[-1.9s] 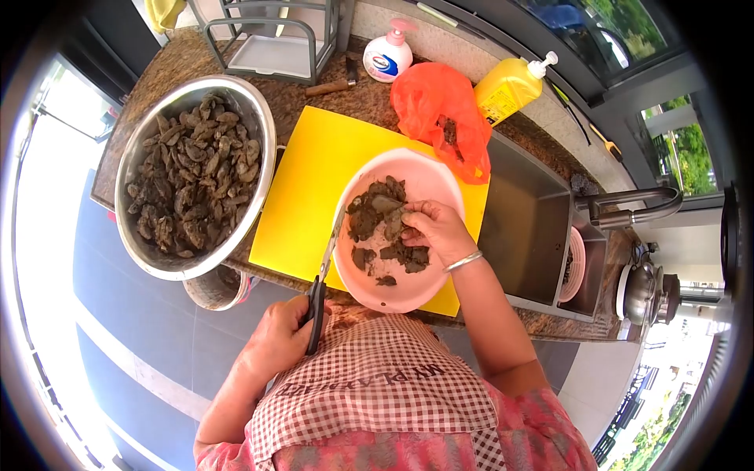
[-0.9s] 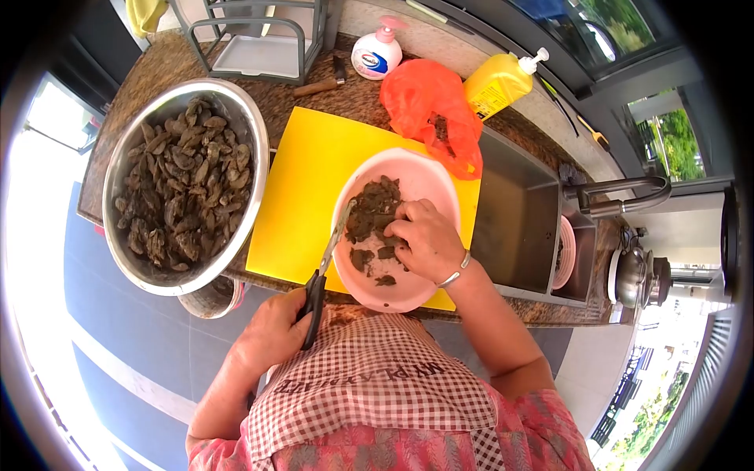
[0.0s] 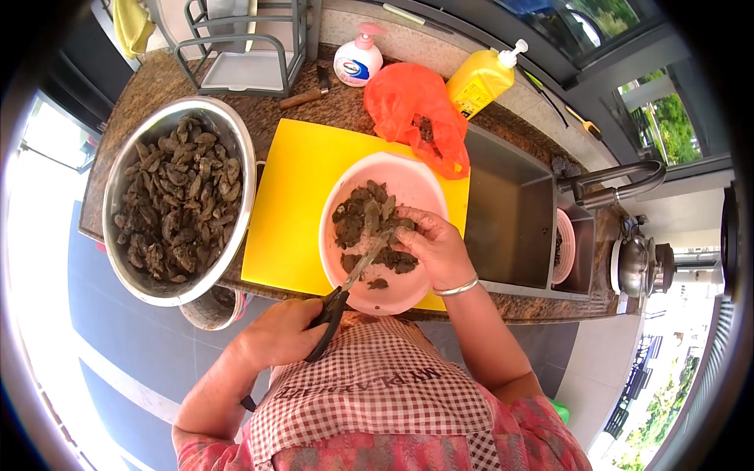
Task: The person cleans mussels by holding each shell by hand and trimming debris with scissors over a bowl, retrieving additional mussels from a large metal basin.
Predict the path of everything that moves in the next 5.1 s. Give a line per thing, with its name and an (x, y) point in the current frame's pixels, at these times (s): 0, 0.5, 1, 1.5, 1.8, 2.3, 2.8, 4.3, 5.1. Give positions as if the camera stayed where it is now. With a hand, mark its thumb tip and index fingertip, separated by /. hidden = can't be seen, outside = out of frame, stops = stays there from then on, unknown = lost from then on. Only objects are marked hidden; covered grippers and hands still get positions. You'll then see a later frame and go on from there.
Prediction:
black-handled scissors: (346, 288) (350, 292) (347, 286) (350, 280) (352, 281) (347, 286) (348, 292) (325, 276) (331, 286)
muddy mussel clump: (394, 226) (400, 231) (398, 232) (402, 226) (404, 228) (406, 235) (404, 237) hidden hidden
left hand: (333, 329)/(322, 323) (338, 328)/(322, 326) (337, 326)/(324, 319) (340, 321)/(333, 313) (340, 315)/(325, 312) (334, 321)/(321, 322) (336, 329)/(329, 329) (327, 321)/(333, 319) (328, 331)/(330, 320)
right hand: (401, 230)/(396, 212) (403, 243)/(409, 218) (398, 243)/(404, 217) (401, 234)/(403, 221) (399, 236)/(402, 221) (400, 245)/(404, 226) (408, 241)/(404, 229) (452, 224)/(455, 206) (422, 228)/(411, 198)

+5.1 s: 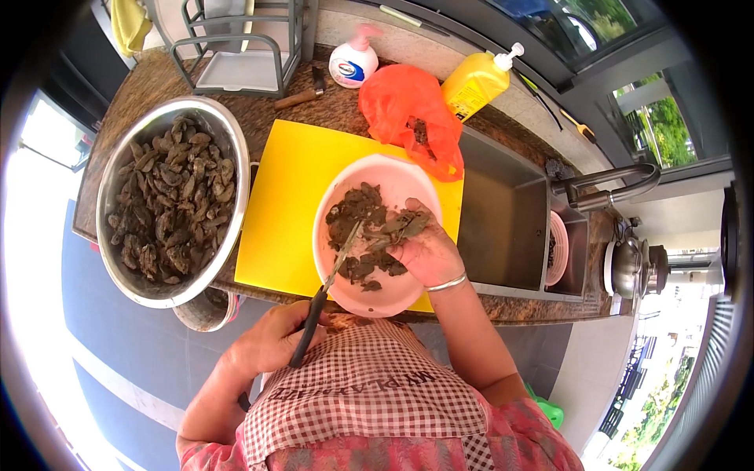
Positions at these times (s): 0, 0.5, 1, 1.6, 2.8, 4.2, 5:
black-handled scissors: (325, 288) (333, 295) (333, 295) (337, 291) (337, 274) (346, 285) (348, 286)
muddy mussel clump: (403, 226) (397, 237) (390, 242) (387, 239) (403, 228) (387, 246) (394, 235)
left hand: (322, 333)/(324, 322) (321, 332)/(308, 323) (319, 328)/(311, 319) (329, 325)/(315, 321) (327, 311)/(310, 309) (343, 323)/(336, 321) (339, 319)/(316, 321)
right hand: (416, 230)/(405, 200) (402, 242)/(395, 219) (381, 251)/(378, 239) (379, 249)/(378, 230) (418, 221)/(418, 222) (398, 241)/(384, 241) (400, 239)/(385, 243)

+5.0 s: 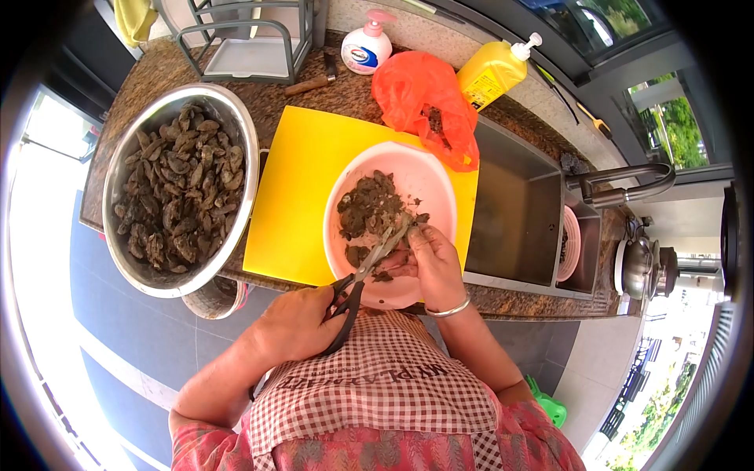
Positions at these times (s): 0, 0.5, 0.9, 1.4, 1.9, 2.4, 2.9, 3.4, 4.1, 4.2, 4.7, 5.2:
black-handled scissors: (359, 278) (362, 274) (355, 280) (370, 279) (364, 266) (336, 267) (324, 270) (324, 273) (315, 272) (313, 272) (306, 279) (300, 287)
muddy mussel clump: (408, 226) (422, 225) (429, 223) (418, 231) (435, 229) hidden hidden hidden hidden hidden hidden hidden
small muddy mussel: hidden hidden hidden hidden hidden hidden hidden hidden (401, 229) (398, 226) (407, 212) (412, 224)
left hand: (349, 311)/(325, 313) (355, 309)/(345, 321) (344, 314)/(340, 331) (359, 316)/(353, 314) (361, 297)/(355, 312) (331, 308)/(338, 313) (321, 314)/(328, 316) (320, 316)/(326, 316) (315, 317)/(320, 314) (314, 317)/(319, 314) (306, 324)/(313, 322) (306, 336)/(313, 329)
right hand: (413, 230)/(398, 234) (433, 226)/(420, 224) (440, 228)/(434, 215) (425, 235)/(418, 224) (445, 232)/(434, 225) (457, 236)/(462, 220) (405, 229)/(406, 209) (422, 227)/(425, 197) (390, 235)/(406, 230) (388, 233)/(404, 224) (402, 230)/(399, 220) (398, 242)/(403, 221)

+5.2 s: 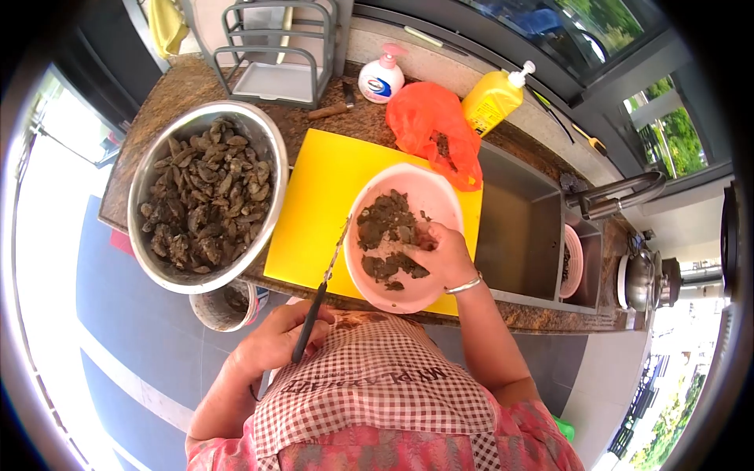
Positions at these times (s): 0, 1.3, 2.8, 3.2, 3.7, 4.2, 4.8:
black-handled scissors: (324, 283) (141, 300) (385, 266) stops
muddy mussel clump: hidden (194, 236) (430, 241) (444, 236) (430, 231) (432, 230) (428, 220)
left hand: (327, 326)/(333, 323) (152, 327)/(172, 325) (374, 302)/(366, 295) (374, 305)/(356, 296) (379, 303)/(357, 300) (379, 302)/(371, 295) (377, 303)/(375, 315)
right hand: (411, 251)/(415, 233) (192, 233)/(199, 217) (437, 246)/(437, 239) (447, 242)/(451, 240) (440, 238)/(435, 229) (441, 234)/(429, 224) (426, 234)/(431, 218)

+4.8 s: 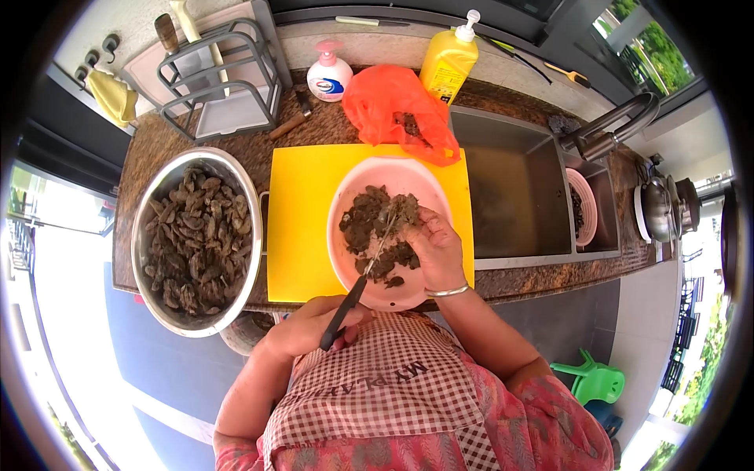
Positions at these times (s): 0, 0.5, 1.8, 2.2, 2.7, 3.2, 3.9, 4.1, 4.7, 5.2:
black-handled scissors: (364, 276) (362, 279) (363, 282) (367, 276) (363, 282) (353, 271) (328, 272) (320, 279) (348, 280) (343, 277)
muddy mussel clump: (403, 212) (403, 217) (399, 228) (404, 229) (405, 227) (403, 240) hidden hidden hidden hidden
left hand: (362, 314)/(368, 322) (354, 313)/(345, 316) (359, 320)/(360, 326) (356, 313)/(365, 327) (351, 318)/(345, 311) (352, 303)/(358, 320) (326, 311)/(343, 316) (319, 317)/(336, 321) (344, 317)/(340, 307) (331, 310)/(349, 325)
right hand: (403, 228)/(406, 208) (400, 237)/(407, 223) (406, 239)/(411, 230) (413, 232)/(407, 227) (411, 235)/(414, 228) (411, 241)/(402, 230) (383, 237)/(386, 221) (378, 238)/(382, 214) (374, 238)/(383, 217) (376, 241)/(380, 228)

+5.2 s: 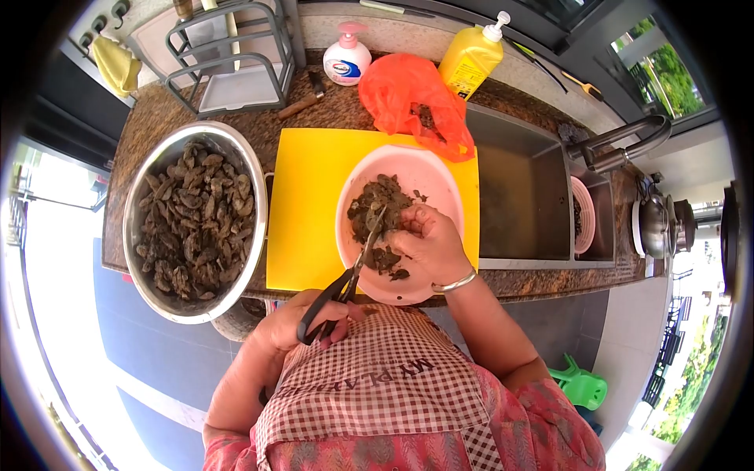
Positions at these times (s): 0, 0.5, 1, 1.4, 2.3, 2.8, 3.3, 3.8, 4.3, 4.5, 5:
black-handled scissors: (356, 268) (357, 267) (352, 274) (356, 271) (361, 273) (363, 272) (365, 267) (336, 276) (339, 281) stops
muddy mussel clump: (386, 217) (388, 216) (388, 214) (397, 217) (423, 211) (415, 219) (442, 213) (484, 191) (470, 194) (482, 199) hidden
left hand: (343, 303)/(357, 319) (352, 304)/(359, 310) (347, 317)/(347, 316) (351, 311)/(352, 309) (353, 313)/(350, 304) (355, 309)/(352, 306) (354, 303)/(360, 316) (327, 315)/(320, 309) (334, 320)/(331, 316) (335, 320)/(332, 315) (329, 322)/(329, 316)
right hand: (391, 233)/(395, 220) (391, 232)/(395, 219) (393, 236)/(397, 221) (400, 237)/(403, 225) (418, 220)/(421, 208) (406, 232)/(412, 218) (444, 222)/(446, 201) (492, 195)/(486, 177) (484, 202)/(455, 177) (495, 208)/(469, 175) (429, 201)/(430, 191)

